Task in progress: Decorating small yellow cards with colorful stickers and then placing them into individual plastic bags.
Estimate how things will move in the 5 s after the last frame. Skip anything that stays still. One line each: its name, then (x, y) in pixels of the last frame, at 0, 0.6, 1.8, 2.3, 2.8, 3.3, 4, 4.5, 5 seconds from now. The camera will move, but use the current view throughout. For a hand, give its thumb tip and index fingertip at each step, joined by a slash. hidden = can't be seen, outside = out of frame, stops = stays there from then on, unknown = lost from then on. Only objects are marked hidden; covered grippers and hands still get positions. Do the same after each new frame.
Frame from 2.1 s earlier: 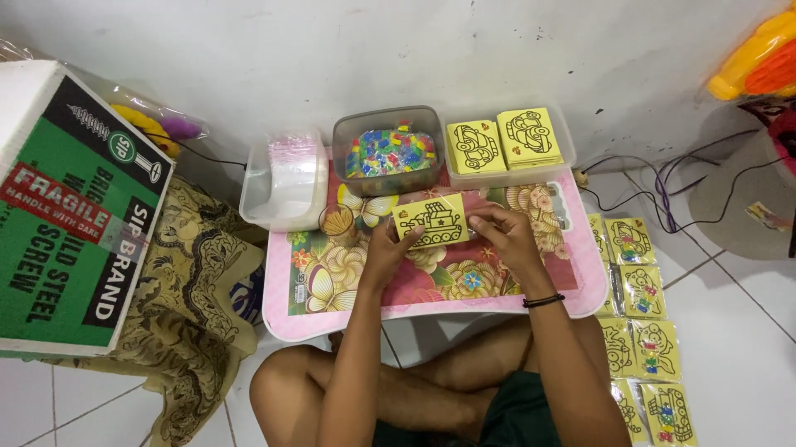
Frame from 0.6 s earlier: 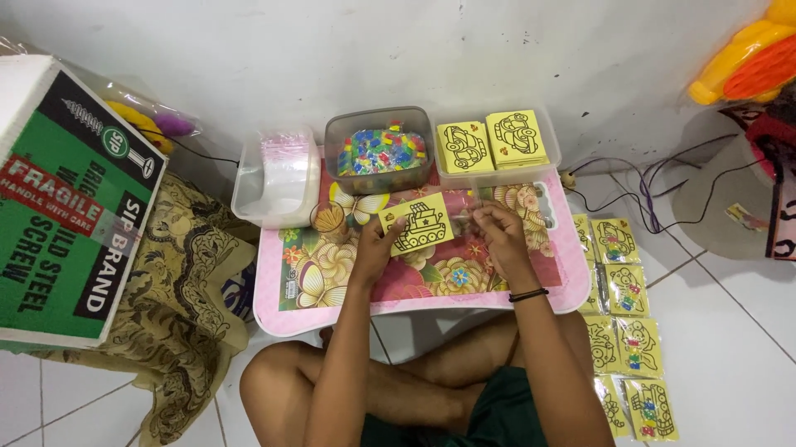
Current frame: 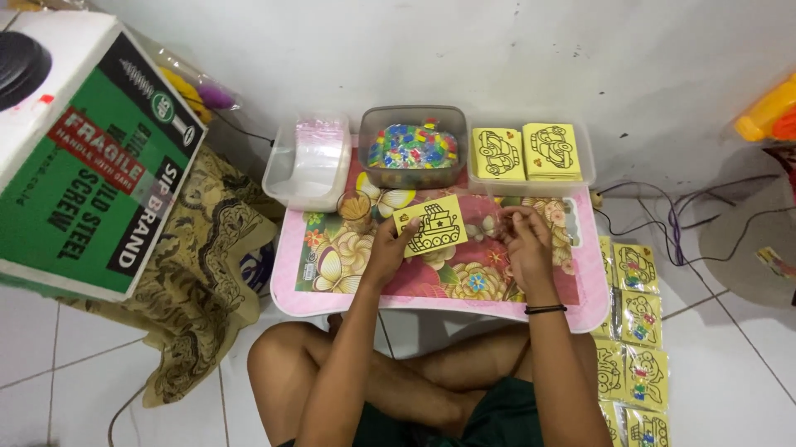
small colorful sticker strip: hidden hidden hidden hidden hidden hidden (457, 118) (504, 213) (505, 219)
left hand: (414, 219)/(420, 224) (414, 220)/(420, 223) (433, 233)/(425, 232) (426, 228)/(424, 233) (424, 222)/(423, 229) (427, 228)/(427, 231) (426, 230)/(423, 234) (425, 222)/(419, 228) (424, 221)/(420, 229)
right hand: (517, 214)/(507, 209) (508, 216)/(507, 206) (493, 225)/(504, 197) (490, 233)/(501, 193) (510, 195)/(526, 172) (452, 146)/(434, 140) (450, 126)/(452, 118) (510, 210)/(517, 192) (511, 218)/(514, 204)

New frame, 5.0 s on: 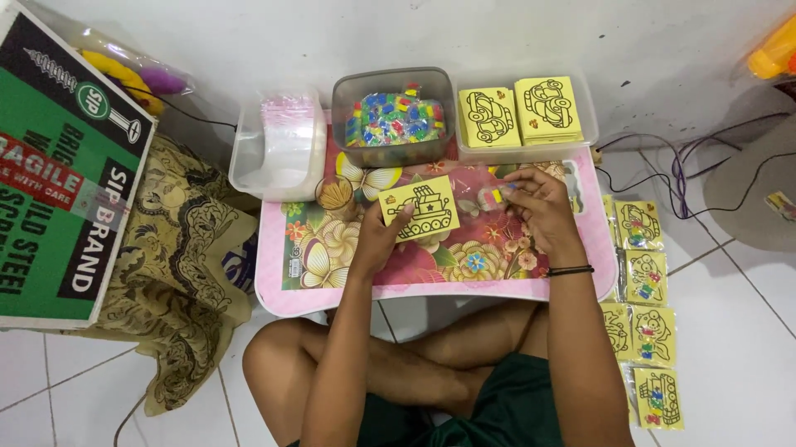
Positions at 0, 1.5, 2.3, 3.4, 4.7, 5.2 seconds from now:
yellow card with tank drawing: (418, 209) (426, 223) (421, 210) (439, 197) (418, 209) (418, 210)
clear plastic bag: (438, 205) (440, 222) (437, 207) (453, 195) (438, 206) (435, 208)
small colorful sticker strip: (499, 194) (434, 219) (411, 202) hidden (410, 200) (413, 201)
left hand: (411, 205)/(408, 212) (417, 222)/(417, 213) (398, 207)/(408, 204) (402, 208)/(412, 196) (393, 197)/(404, 211) (397, 201)/(406, 212)
right hand: (505, 192)/(508, 177) (445, 225)/(439, 207) (465, 186)/(469, 178) (339, 216)/(340, 210) (458, 212)/(462, 197) (441, 219)/(442, 207)

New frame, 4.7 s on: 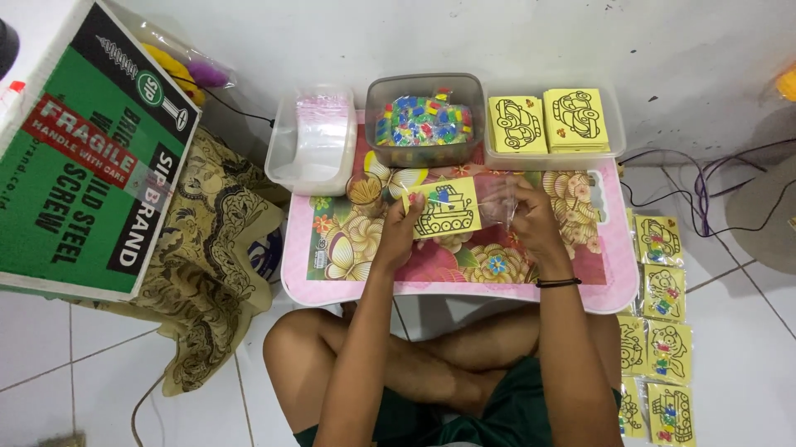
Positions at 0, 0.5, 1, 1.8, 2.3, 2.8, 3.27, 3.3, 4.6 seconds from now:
yellow card with tank drawing: (443, 207) (443, 209) (443, 208) (443, 205) (440, 203) (465, 205) (462, 231) (462, 231) (463, 224)
small colorful sticker strip: (435, 197) (438, 199) (438, 197) (432, 197) (431, 194) (458, 205) (455, 241) (456, 241) (456, 234)
left hand: (420, 194)/(429, 209) (423, 198)/(430, 210) (423, 197)/(428, 209) (438, 206)/(433, 202) (437, 205)/(432, 202) (434, 201)/(437, 192) (430, 205)/(418, 173) (430, 205)/(421, 176) (441, 211)/(439, 214)
right hand: (483, 211)/(487, 197) (465, 218)/(466, 207) (461, 216)/(465, 205) (486, 194)/(474, 196) (544, 172)/(487, 165) (496, 185)/(540, 152) (479, 198)/(505, 161) (478, 198)/(502, 162) (481, 187)/(487, 212)

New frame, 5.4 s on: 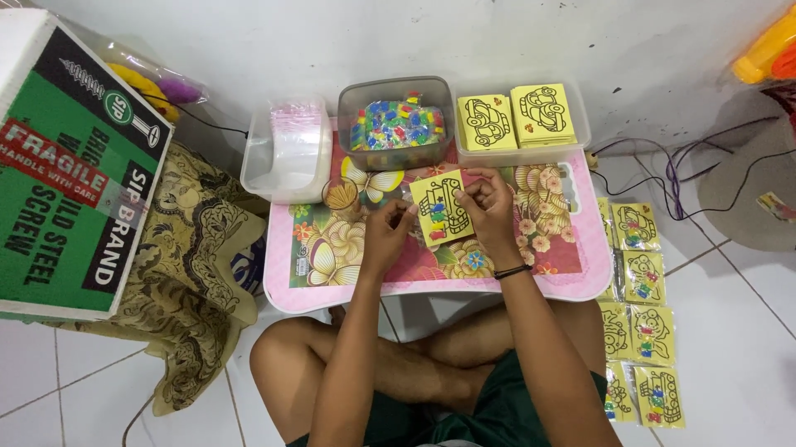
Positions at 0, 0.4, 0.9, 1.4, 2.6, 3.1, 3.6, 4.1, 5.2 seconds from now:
yellow card with tank drawing: (443, 209) (442, 210) (450, 204) (448, 208) (732, 315) (660, 386) (669, 394) stops
clear plastic bag: (440, 210) (439, 211) (447, 206) (447, 209) (732, 315) (660, 386) (669, 394) stops
small colorful sticker strip: (438, 217) (438, 219) (444, 214) (440, 217) (719, 321) (690, 366) (667, 402) stops
right hand: (456, 192)/(469, 173) (456, 191)/(465, 177) (463, 185)/(471, 180) (457, 189)/(466, 178) (741, 308)/(762, 298) (632, 382)/(634, 380) (597, 363)/(605, 351) (670, 303)/(683, 289) (297, 161)/(291, 156)

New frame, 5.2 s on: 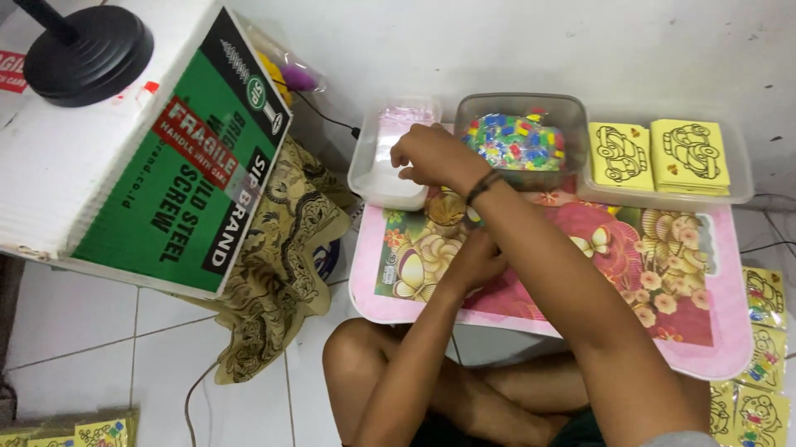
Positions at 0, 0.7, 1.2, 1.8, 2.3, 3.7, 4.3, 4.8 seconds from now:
clear plastic bag: (400, 147) (402, 148) (492, 171) (539, 260) (543, 257) (552, 252) (554, 253) (559, 252)
left hand: (515, 251)/(508, 256) (512, 249)/(519, 239) (496, 222)/(522, 233) (518, 236)/(519, 247) (535, 249)/(533, 254) (532, 261)/(525, 274) (529, 265)/(531, 220) (530, 264)/(531, 223)
right hand: (404, 174)/(400, 168) (410, 166)/(406, 165) (529, 186)/(528, 174) (575, 252)/(582, 214) (563, 236)/(564, 231) (571, 247)/(571, 253) (593, 233)/(568, 247) (608, 223)/(584, 223)

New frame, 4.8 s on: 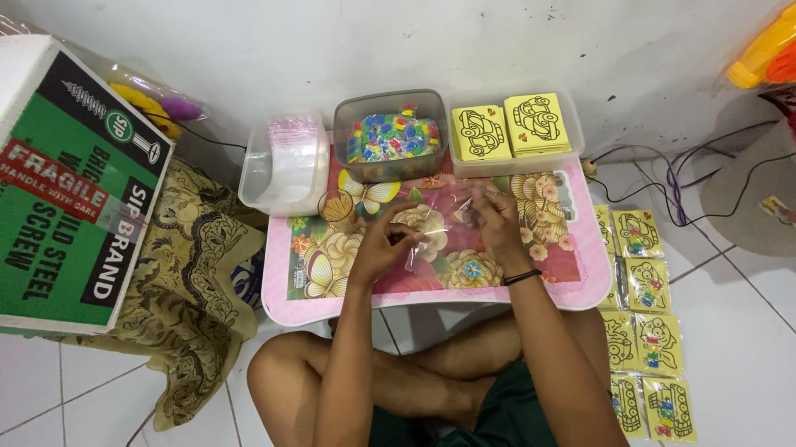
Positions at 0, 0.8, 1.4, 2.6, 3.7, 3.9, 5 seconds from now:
clear plastic bag: (443, 223) (451, 219) (435, 231) (435, 231) (429, 231) (430, 230) (433, 238)
yellow card with car drawing: (480, 133) (480, 133) (480, 133) (474, 135) (491, 127) (503, 128) (490, 175)
left hand: (421, 240)/(417, 203) (416, 226)/(417, 212) (422, 235)/(424, 237) (421, 234)/(421, 236) (419, 236)/(415, 235) (417, 233)/(417, 235) (418, 240)/(416, 241)
right hand: (475, 189)/(459, 194) (488, 181)/(474, 189) (450, 208)/(444, 212) (489, 159)/(478, 145) (509, 115)/(501, 111) (534, 119)/(534, 114) (508, 188)/(510, 172)

